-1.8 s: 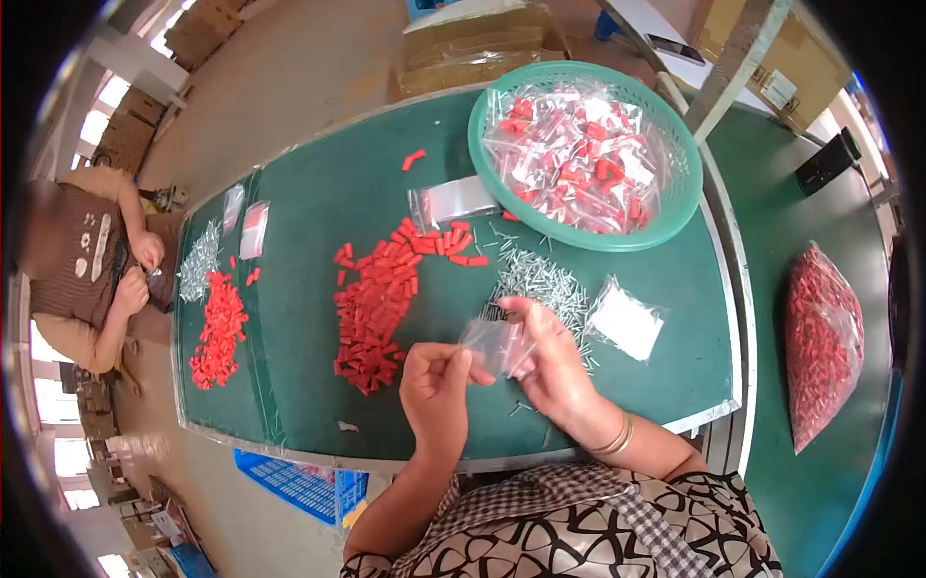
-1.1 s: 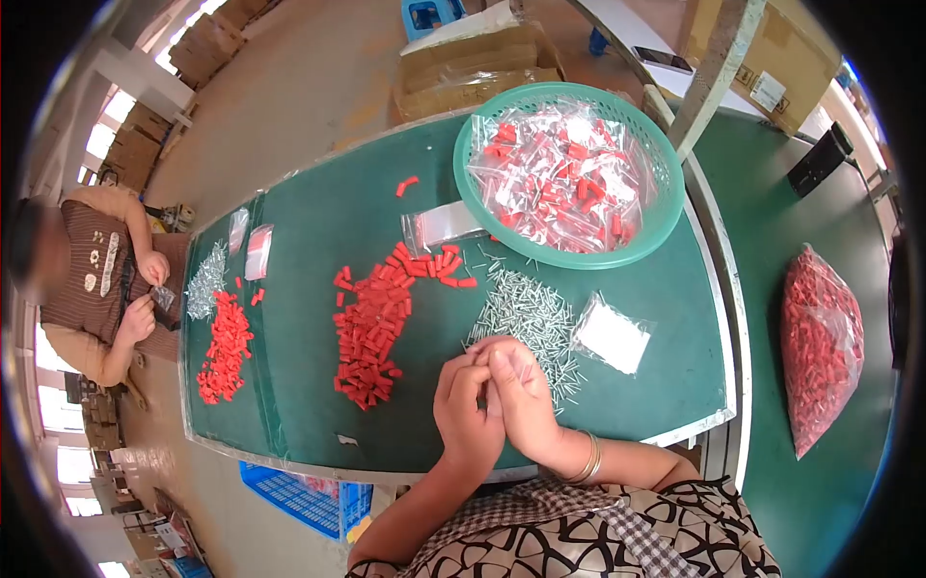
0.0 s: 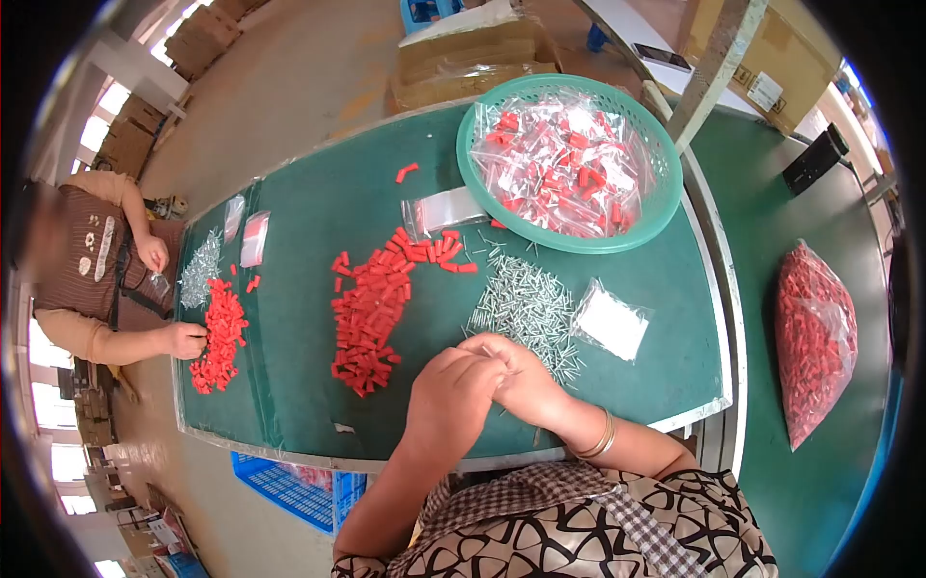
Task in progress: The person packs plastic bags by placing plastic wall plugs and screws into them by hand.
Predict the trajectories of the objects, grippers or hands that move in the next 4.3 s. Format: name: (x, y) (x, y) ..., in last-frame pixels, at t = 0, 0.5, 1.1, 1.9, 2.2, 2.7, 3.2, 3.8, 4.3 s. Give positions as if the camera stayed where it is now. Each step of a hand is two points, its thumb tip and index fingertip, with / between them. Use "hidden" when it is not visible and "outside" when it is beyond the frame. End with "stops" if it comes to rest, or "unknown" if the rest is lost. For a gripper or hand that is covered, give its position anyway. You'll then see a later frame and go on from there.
small clear zip bag: hidden hidden (465, 371) (462, 370) (470, 376) (452, 375) (451, 376) (440, 347) (465, 362)
left hand: (499, 381)/(503, 372) (485, 393)/(492, 381) (451, 373)/(452, 329) (447, 371)/(446, 364) (461, 374)/(462, 365) (439, 372)/(438, 365) (444, 364)/(442, 358) (458, 368)/(449, 361) (457, 368)/(452, 369)
right hand: (477, 377)/(454, 353) (473, 391)/(447, 368) (477, 349)/(479, 359) (463, 376)/(465, 374) (470, 373)/(489, 382) (465, 371)/(466, 380) (466, 368)/(459, 374) (469, 365)/(469, 363) (473, 366)/(486, 371)

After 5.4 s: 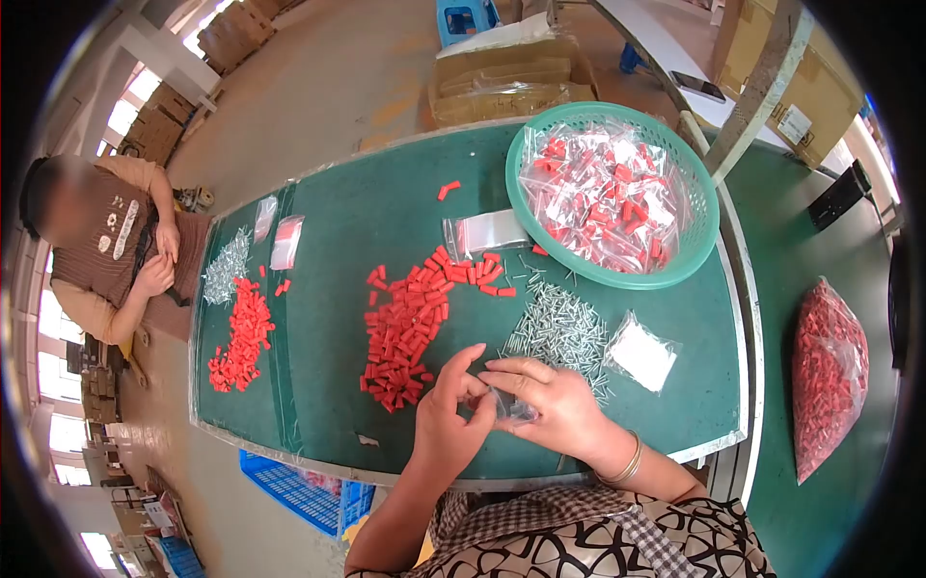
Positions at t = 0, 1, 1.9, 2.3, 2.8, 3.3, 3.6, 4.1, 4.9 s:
small clear zip bag: (505, 406) (503, 401) (502, 391) (509, 399) (540, 432) (554, 401) (557, 396) (547, 392) (552, 400)
bunch of empty clear zip bags: (527, 410) (528, 398) (528, 391) (531, 398) (568, 432) (582, 403) (583, 398) (572, 396) (570, 401)
red plastic wall plug: hidden hidden (476, 379) (506, 403) (543, 435) (557, 404) (560, 398) (550, 394) (549, 400)
small silver screws: hidden hidden hidden hidden hidden hidden (510, 330) (530, 385) (547, 402)
left hand: (487, 397)/(477, 348) (432, 364)/(424, 345) (476, 386)/(477, 365) (488, 412)/(493, 387) (520, 352)/(515, 327) (511, 345)/(515, 328) (506, 339)/(503, 328) (514, 388)/(521, 375) (535, 398)/(545, 385)
right hand: (498, 424)/(489, 376) (491, 431)/(489, 392) (493, 419)/(493, 380) (493, 425)/(491, 384) (526, 463)/(525, 414) (541, 429)/(541, 386) (545, 421)/(545, 381) (532, 419)/(536, 376) (531, 425)/(533, 383)

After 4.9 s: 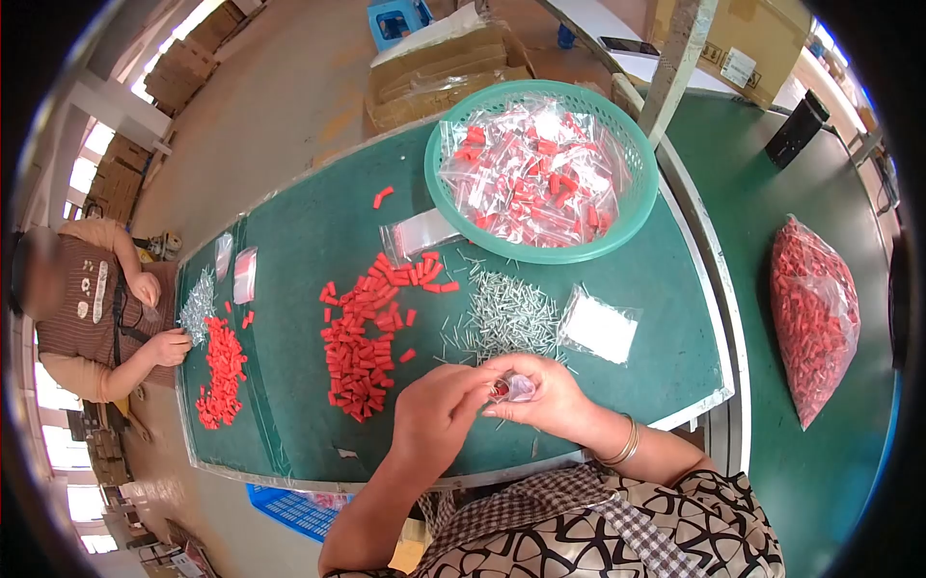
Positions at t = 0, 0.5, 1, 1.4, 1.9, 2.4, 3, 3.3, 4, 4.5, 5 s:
small clear zip bag: (501, 389) (489, 395) (474, 407) (479, 405) (479, 412) (473, 421) (470, 403) (452, 375) (467, 391) (532, 216) hidden
bunch of empty clear zip bags: (522, 387) (515, 400) (520, 393) (517, 398) (521, 397) (506, 408) (513, 378) (513, 388) (525, 388) (587, 236) (487, 363)
red plastic wall plug: (501, 389) (490, 401) (478, 414) (476, 418) (474, 422) (472, 426) (474, 414) (459, 390) (468, 390) (524, 229) hidden
small silver screws: (493, 392) hidden hidden hidden hidden hidden hidden (465, 388) hidden hidden hidden
left hand: (481, 389)/(488, 375) (498, 418)/(483, 401) (458, 414)/(456, 402) (465, 408)/(462, 402) (461, 417)/(455, 412) (459, 418)/(455, 414) (447, 402)/(449, 400) (423, 371)/(428, 370) (431, 393)/(435, 386) (413, 369)/(416, 356) (471, 390)/(465, 370)
right hand: (486, 417)/(482, 374) (482, 417)/(479, 373) (487, 401)/(482, 398) (484, 404)/(482, 396) (489, 405)/(492, 400) (479, 416)/(480, 412) (483, 392)/(474, 386) (484, 407)/(461, 379) (488, 392)/(479, 386) (568, 208)/(545, 208) (473, 346)/(448, 325)

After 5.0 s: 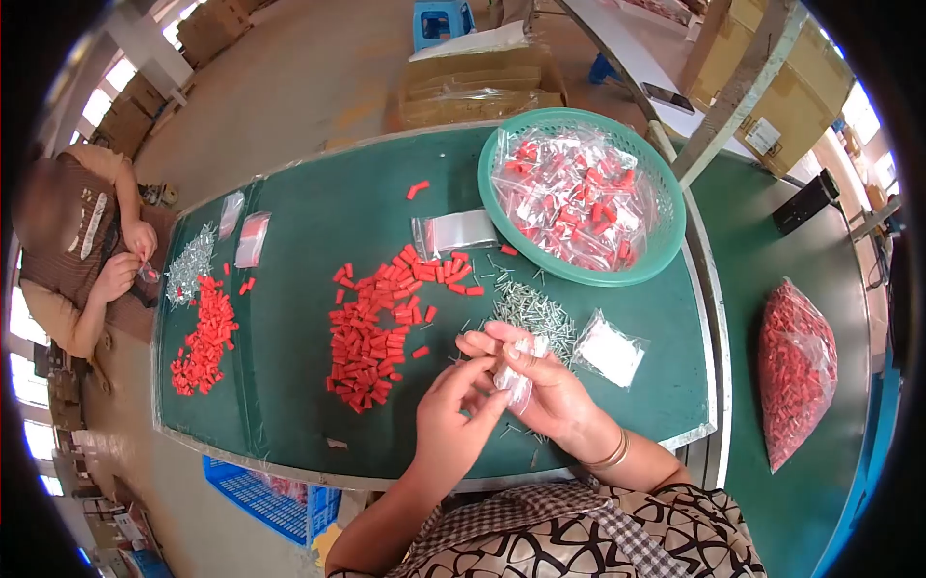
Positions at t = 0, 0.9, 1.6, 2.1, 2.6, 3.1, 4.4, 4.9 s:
small clear zip bag: hidden (473, 364) (476, 382) (490, 386) (495, 407) (493, 392) (484, 373) (493, 374)
bunch of empty clear zip bags: (519, 368) (516, 373) (526, 375) (533, 387) (530, 386) (536, 383) (534, 394) (523, 402)
left hand: (496, 393)/(493, 373) (464, 380)/(459, 371) (467, 391)/(465, 382) (476, 389)/(478, 376) (490, 392)/(491, 387) (475, 388)/(476, 384) (490, 399)/(484, 385) (474, 387)/(478, 382)
right hand: (513, 350)/(487, 325) (485, 381)/(480, 360) (498, 389)/(494, 374) (503, 400)/(495, 388) (498, 385)/(503, 394) (508, 386)/(497, 391) (502, 391)/(503, 387) (505, 392)/(505, 387)

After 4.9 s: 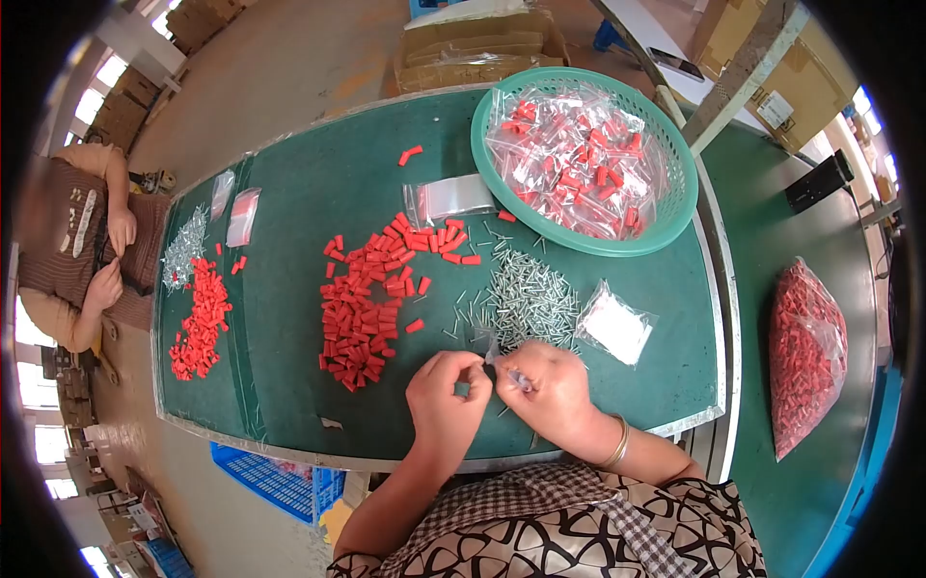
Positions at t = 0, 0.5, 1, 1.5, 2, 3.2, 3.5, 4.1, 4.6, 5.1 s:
small clear zip bag: (489, 351) (482, 348) (484, 359) (481, 360) (491, 389) (501, 371) (502, 369) (506, 374) stops
bunch of empty clear zip bags: (521, 381) (518, 378) (511, 383) (521, 381) (510, 394) (530, 373) (529, 370) (535, 376) (540, 371) (540, 370)
red plastic wall plug: (414, 327) (414, 327) (414, 327) (414, 327) (414, 327) (430, 295) (455, 320) (515, 378) (520, 375) (523, 375)
left hand: (469, 365)/(474, 360) (485, 369)/(480, 358) (472, 366)/(470, 354) (470, 364)/(460, 330) (475, 385)/(465, 342) (438, 294)/(435, 280) (484, 375)/(489, 356) (438, 340)/(436, 321) (449, 344)/(441, 335) (444, 325)/(442, 320)
right hand: (502, 371)/(502, 366) (501, 371)/(494, 361) (500, 375)/(501, 369) (502, 377)/(498, 356) (486, 410)/(474, 368) (493, 400)/(490, 353) (490, 401)/(489, 352) (498, 406)/(495, 356) stops

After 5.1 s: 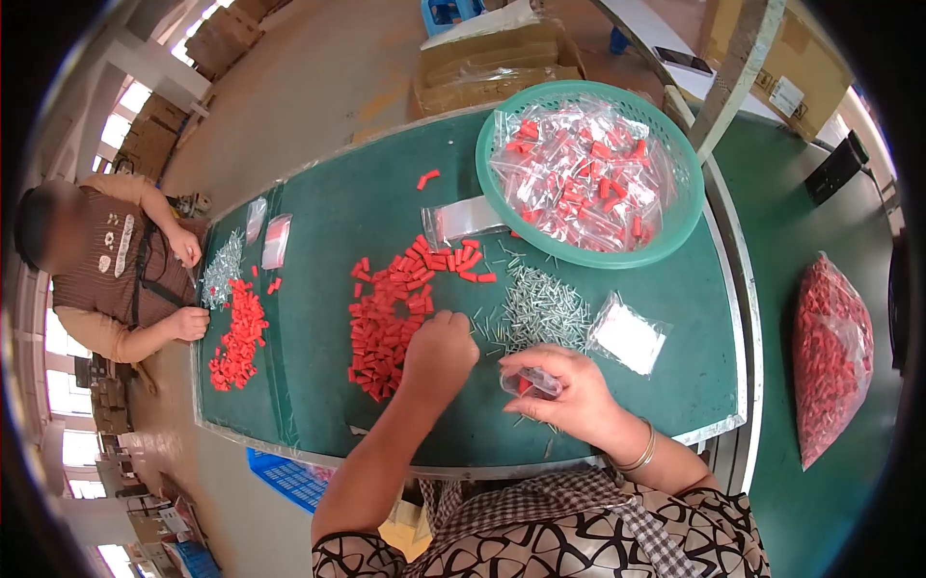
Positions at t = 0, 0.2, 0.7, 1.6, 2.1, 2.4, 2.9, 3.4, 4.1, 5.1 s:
small clear zip bag: (517, 381) (513, 383) (515, 377) (515, 376) (512, 376) (515, 371) (507, 377) (508, 379) (545, 204) hidden
bunch of empty clear zip bags: (544, 381) (542, 383) (541, 378) (539, 375) (538, 376) (541, 373) (550, 374) (548, 374) (567, 340) (528, 355)
small silver screws: hidden hidden hidden (463, 313) (498, 366) hidden hidden hidden hidden hidden
left hand: (461, 339)/(460, 335) (464, 334)/(463, 331) (462, 339)/(466, 334) (457, 334)/(455, 328) (492, 368)/(492, 357) (499, 386)/(494, 367) (488, 384)/(488, 372) (495, 380)/(492, 374) (530, 226)/(521, 202) (502, 361)/(500, 359)
right hand: (509, 410)/(505, 364) (508, 410)/(503, 367) (505, 406)/(503, 363) (506, 400)/(502, 360) (504, 402)/(502, 358) (506, 397)/(509, 351) (517, 379)/(514, 370) (517, 376)/(516, 372) (550, 341)/(531, 330) (531, 350)/(517, 322)

